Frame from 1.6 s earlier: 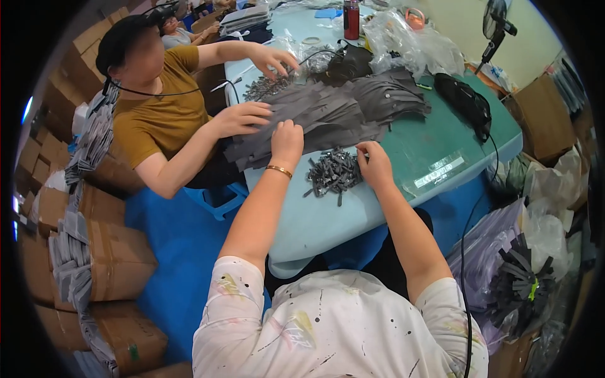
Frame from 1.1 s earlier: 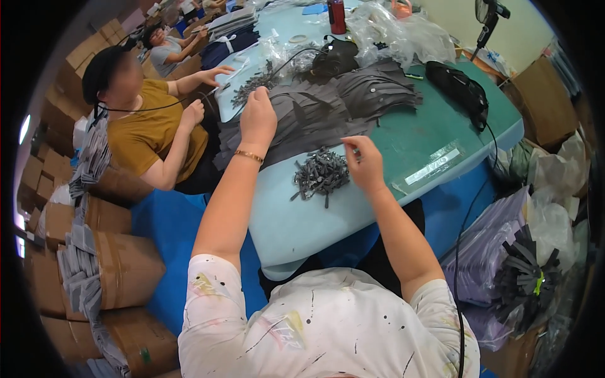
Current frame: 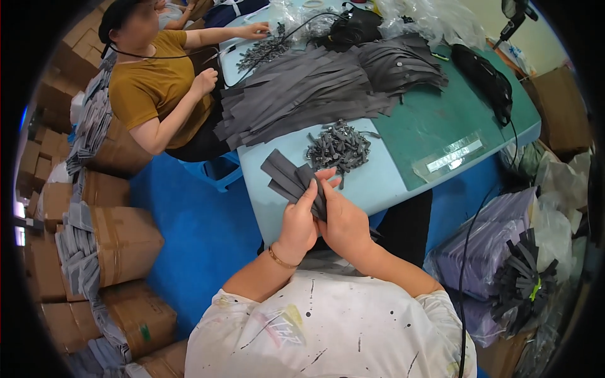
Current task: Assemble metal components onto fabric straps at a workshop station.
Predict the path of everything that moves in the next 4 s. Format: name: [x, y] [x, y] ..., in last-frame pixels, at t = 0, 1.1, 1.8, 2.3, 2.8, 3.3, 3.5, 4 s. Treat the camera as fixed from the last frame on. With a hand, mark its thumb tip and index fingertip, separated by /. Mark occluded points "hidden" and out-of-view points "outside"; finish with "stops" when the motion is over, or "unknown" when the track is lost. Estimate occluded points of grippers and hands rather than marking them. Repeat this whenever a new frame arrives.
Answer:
bunch of gray fabric zipper straps: [307, 192] [296, 210] [310, 201] [330, 235] [310, 209] [316, 204] [322, 201] [323, 205]
left hand: [313, 182]/[326, 169] [307, 191]/[315, 194] [322, 192]/[319, 186] [319, 217]/[322, 206] [321, 201]/[326, 192] [329, 200]/[337, 201] [333, 208]/[337, 210] [337, 207]/[344, 190]
right hand: [322, 215]/[326, 180] [334, 200]/[329, 196] [334, 193]/[326, 182] [331, 208]/[323, 202] [341, 187]/[338, 181] [339, 174]/[337, 156] [326, 187]/[328, 156] [318, 166]/[312, 149]

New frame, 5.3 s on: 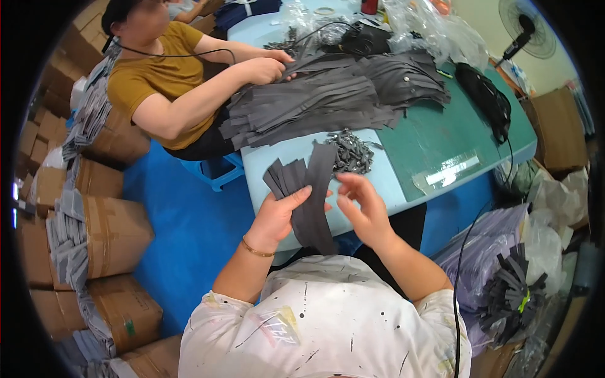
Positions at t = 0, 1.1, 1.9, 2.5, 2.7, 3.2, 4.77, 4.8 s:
bunch of gray fabric zipper straps: [306, 200] [306, 203] [324, 227] [312, 196] [325, 200] [322, 195] [318, 198] [317, 198]
metal zipper slider with gray pull tab: hidden hidden hidden hidden hidden [370, 147] [342, 153] [342, 153]
left hand: [305, 184]/[317, 175] [320, 182]/[314, 175] [312, 214]/[323, 200] [321, 144]/[324, 148] [347, 166]/[348, 171] [340, 161]/[343, 162] [338, 164]/[339, 160] [337, 164]/[339, 160]
right hand: [336, 205]/[341, 180] [335, 184]/[336, 163] [333, 201]/[332, 199] [373, 167]/[373, 159] [369, 165]/[369, 157] [365, 144]/[365, 136] [350, 158]/[343, 150] [350, 158]/[343, 149]

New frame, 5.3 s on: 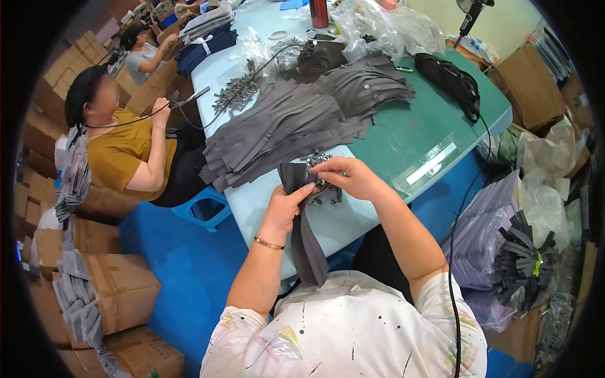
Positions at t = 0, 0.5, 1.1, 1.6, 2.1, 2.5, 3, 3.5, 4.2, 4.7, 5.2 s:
metal zipper slider with gray pull tab: [314, 173] [309, 172] [324, 194] [307, 174] [308, 177] [313, 180] [318, 183] [315, 174] stops
left hand: [311, 186]/[313, 182] [305, 181]/[306, 179] [293, 174]/[289, 159] [303, 180]/[304, 168] [303, 181]/[306, 169] [307, 186]/[311, 174] [314, 189]/[317, 177] [308, 184]/[305, 180] [311, 185]/[308, 182] [311, 185]/[309, 183] [314, 188]/[312, 187]
right hand: [322, 175]/[315, 171] [316, 178]/[310, 170] [325, 193]/[328, 193] [314, 176]/[317, 175] [314, 181]/[315, 180] [319, 186]/[323, 185] [323, 185]/[330, 184] [321, 180]/[315, 167] [321, 183]/[312, 172] stops

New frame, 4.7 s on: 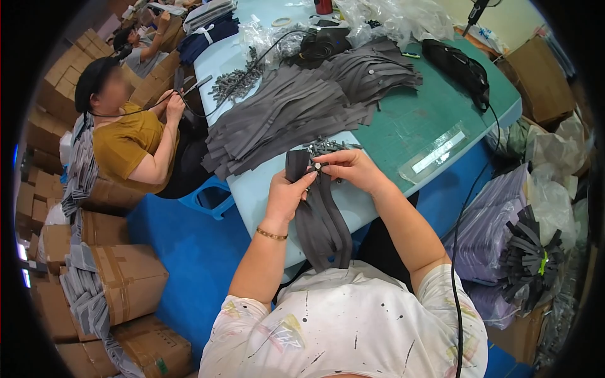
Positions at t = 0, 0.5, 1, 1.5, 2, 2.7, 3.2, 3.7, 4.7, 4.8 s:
left hand: [314, 172]/[312, 171] [317, 176]/[315, 174] [319, 173]/[317, 174] [317, 172]/[316, 174] [319, 173]/[320, 172] [324, 176]/[326, 173] [325, 184]/[327, 178] [330, 184]/[333, 181] [329, 178]/[332, 178] [328, 178]/[331, 177]
right hand: [325, 171]/[316, 160] [325, 170]/[316, 160] [325, 169]/[317, 158] [325, 170]/[317, 160] [326, 170]/[320, 160] [328, 170]/[330, 163] [331, 178]/[334, 171] [339, 178]/[339, 172] [337, 172]/[336, 167] [337, 172]/[336, 168]

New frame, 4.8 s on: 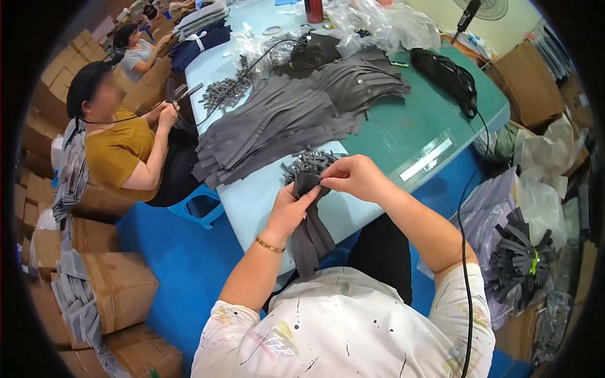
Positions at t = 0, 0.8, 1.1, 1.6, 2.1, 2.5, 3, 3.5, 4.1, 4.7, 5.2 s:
bunch of gray fabric zipper straps: [308, 224] [311, 229] [311, 225] [309, 223] [312, 230] [308, 222] [303, 222] [309, 222] [307, 209] [317, 211] [320, 209]
single gray fabric zipper strap: [319, 222] [322, 227] [322, 225] [321, 220] [322, 226] [320, 208] [366, 166] [366, 163] [400, 112] [382, 121] [382, 121]
metal zipper slider with gray pull tab: hidden hidden hidden [320, 182] [340, 173] [354, 167] [372, 159] hidden hidden [394, 111] [394, 111]
left hand: [318, 189]/[321, 188] [321, 194]/[323, 194] [321, 195]/[322, 193] [318, 190]/[317, 188] [325, 197]/[325, 193] [320, 190]/[324, 184] [314, 180]/[314, 173] [323, 190]/[319, 165] [312, 168]/[318, 160] [321, 179]/[335, 183] [331, 185]/[331, 187]
right hand: [327, 183]/[326, 179] [329, 191]/[329, 184] [330, 190]/[331, 182] [330, 177]/[328, 169] [329, 185]/[326, 172] [328, 178]/[328, 183] [392, 128]/[392, 136] [366, 148]/[376, 145] [413, 92]/[425, 90] [343, 173]/[345, 166] [346, 170]/[334, 166]

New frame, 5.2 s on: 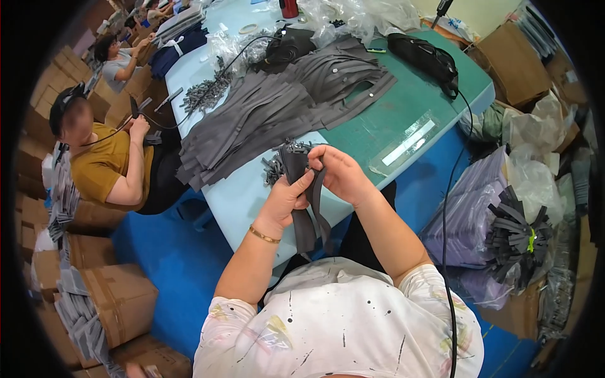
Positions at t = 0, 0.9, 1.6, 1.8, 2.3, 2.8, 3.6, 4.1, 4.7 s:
bunch of gray fabric zipper straps: [301, 198] [306, 253] [289, 207] stops
metal zipper slider with gray pull tab: hidden hidden [317, 163] [311, 163] [296, 168] [295, 169] [296, 169] [306, 162] [291, 171]
left hand: [310, 173]/[311, 176] [300, 232]/[302, 224] [295, 178]/[299, 176] [295, 178]/[299, 176] [294, 178]/[296, 172] [293, 178]/[296, 172] [294, 176]/[295, 172] [284, 169]/[280, 160] [285, 171]/[286, 161]
right hand: [323, 157]/[311, 154] [316, 215]/[310, 214] [319, 170]/[319, 165] [316, 161]/[309, 159] [302, 164]/[295, 164] [302, 168]/[296, 165] [302, 175]/[298, 167] [308, 164]/[313, 155] [295, 171]/[297, 171]

